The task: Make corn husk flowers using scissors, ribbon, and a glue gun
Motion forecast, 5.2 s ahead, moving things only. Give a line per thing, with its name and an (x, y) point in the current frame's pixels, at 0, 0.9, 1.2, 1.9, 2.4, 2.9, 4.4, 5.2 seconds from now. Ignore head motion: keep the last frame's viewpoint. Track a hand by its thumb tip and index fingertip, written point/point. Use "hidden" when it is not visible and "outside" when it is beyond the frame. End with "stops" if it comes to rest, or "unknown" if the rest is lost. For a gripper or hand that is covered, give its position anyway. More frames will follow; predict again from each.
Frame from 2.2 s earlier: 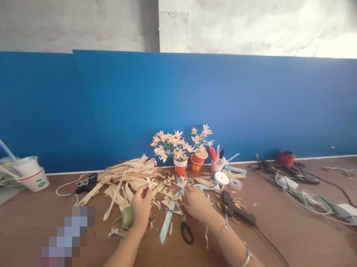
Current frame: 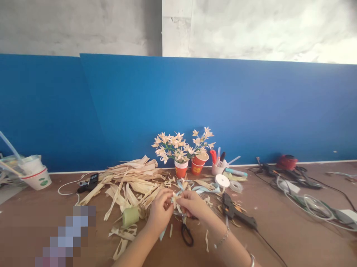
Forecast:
small corn husk flower: (175, 199) (176, 201) (174, 197) (170, 189) stops
left hand: (171, 204)/(176, 197) (176, 206)/(176, 211) (177, 200)/(175, 208) (169, 193)/(172, 196) (170, 193)/(173, 196) (171, 194)/(173, 197) stops
right hand: (177, 201)/(182, 204) (179, 203)/(182, 204) (180, 199)/(180, 199) (167, 208)/(167, 214) (168, 206)/(168, 213) (168, 206)/(169, 213) (170, 200)/(172, 208) (171, 200)/(171, 206)

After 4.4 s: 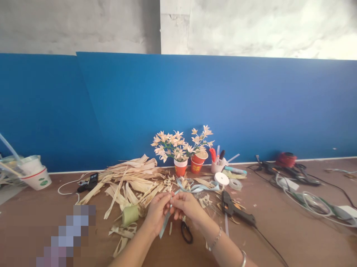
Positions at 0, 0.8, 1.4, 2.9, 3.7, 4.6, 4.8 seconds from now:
small corn husk flower: (171, 191) (171, 188) (166, 183) (176, 185) (176, 187) (170, 188) (170, 188)
left hand: (173, 195)/(175, 195) (172, 193)/(175, 195) (167, 188)/(168, 190) (175, 196)/(177, 199) (177, 197)/(176, 200) (170, 196)/(172, 199) (170, 197)/(171, 200)
right hand: (169, 198)/(171, 206) (170, 198)/(170, 204) (173, 202)/(173, 204) (175, 191)/(176, 195) (174, 193)/(177, 198) (198, 200)/(198, 201) (239, 208)/(233, 197)

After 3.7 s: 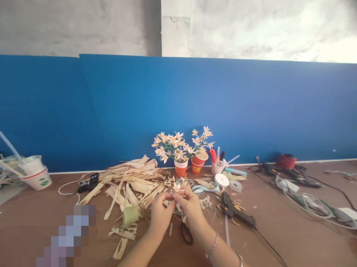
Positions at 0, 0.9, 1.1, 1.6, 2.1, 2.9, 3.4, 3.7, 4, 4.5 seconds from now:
small corn husk flower: (176, 188) (170, 189) (170, 188) (170, 187) (171, 183) (167, 183) (175, 195) stops
black hot glue gun: (231, 208) (231, 208) (229, 207) (227, 195) (198, 206) (200, 207) (194, 211) stops
left hand: (177, 198)/(176, 201) (170, 197)/(172, 200) (171, 198)/(172, 201) (168, 198)/(170, 202) (170, 196)/(170, 199) (162, 193)/(163, 196) (171, 204)/(173, 207) stops
right hand: (174, 194)/(177, 199) (198, 201)/(198, 202) (239, 209)/(233, 198) (222, 200)/(221, 196) (195, 208)/(193, 207) (195, 209)/(197, 215) (190, 213)/(190, 217) (190, 213)/(191, 219) stops

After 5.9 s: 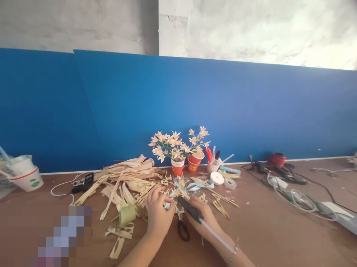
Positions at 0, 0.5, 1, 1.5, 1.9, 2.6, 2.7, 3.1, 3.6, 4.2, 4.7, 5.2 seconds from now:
small corn husk flower: (172, 194) (172, 194) (173, 192) (164, 181) (158, 181) (165, 180) (168, 182) (167, 182) (168, 183) (169, 183) (164, 180) (167, 181)
light blue ribbon strip: (167, 205) (167, 205) (167, 205) (167, 205) (167, 205) (171, 189) (169, 188) (177, 184) (174, 191) (177, 193) (170, 191) (169, 188)
black hot glue gun: (190, 209) (192, 212) (192, 210) (225, 200) stops
left hand: (167, 203)/(170, 206) (168, 202)/(171, 205) (169, 199)/(170, 202) (161, 193)/(162, 195) (156, 190)/(157, 192) (164, 190)/(162, 193) (168, 193)/(166, 195) (168, 194)/(164, 197) (168, 194)/(166, 197) (170, 193)/(168, 198) (165, 189)/(162, 193) (168, 190)/(166, 197)
right hand: (189, 213)/(189, 215) (189, 214)/(189, 216) (189, 214)/(192, 216) (228, 210)/(226, 200) (190, 201)/(185, 203) (179, 183)/(176, 182) (178, 183)/(177, 184) (194, 182)/(194, 184) (178, 196)/(174, 199) (178, 197)/(172, 200) (171, 189)/(174, 193) (167, 187)/(171, 192)

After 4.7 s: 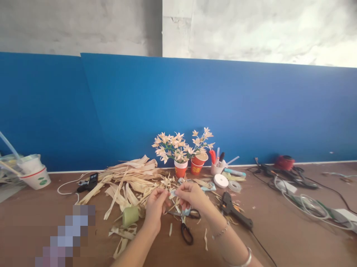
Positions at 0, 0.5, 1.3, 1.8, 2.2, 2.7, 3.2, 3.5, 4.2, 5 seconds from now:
light blue ribbon strip: (175, 194) (173, 191) (172, 191) (174, 189) (172, 192) (176, 201) (175, 201) (174, 206) (169, 194) (167, 196)
left hand: (168, 190)/(166, 194) (171, 192)/(169, 198) (173, 193)/(170, 198) (169, 191)/(168, 197) (170, 193)/(170, 199) (173, 195)/(172, 196) (174, 193)/(173, 197) (174, 191)/(171, 195) (170, 191)/(168, 196) (169, 188)/(166, 196)
right hand: (174, 191)/(178, 195) (170, 188)/(174, 194) (170, 187)/(174, 194) (175, 187)/(176, 188) (173, 189)/(170, 193) (176, 190)/(176, 195) (174, 194)/(176, 196) (173, 195)/(174, 194) (173, 196)/(173, 199) (168, 192)/(170, 197)

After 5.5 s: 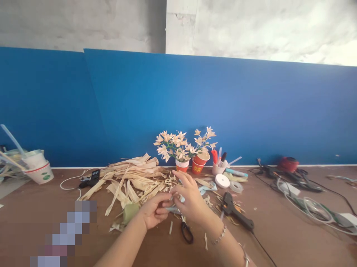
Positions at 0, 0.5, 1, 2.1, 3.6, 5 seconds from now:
small corn husk flower: (172, 194) (173, 191) (174, 191) (173, 191) (178, 201) (174, 196)
light blue ribbon strip: (174, 209) (176, 198) (176, 197) (178, 197) (179, 198) (180, 196)
left hand: (172, 195)/(169, 198) (177, 192)/(174, 193) (175, 190)/(174, 192) (175, 192)/(172, 199) (177, 196)/(176, 199) (177, 196)/(173, 193)
right hand: (180, 196)/(171, 194) (182, 193)/(176, 191) (177, 194)/(177, 190) (178, 197)/(172, 190) (180, 203)/(178, 204) (181, 198)/(177, 197)

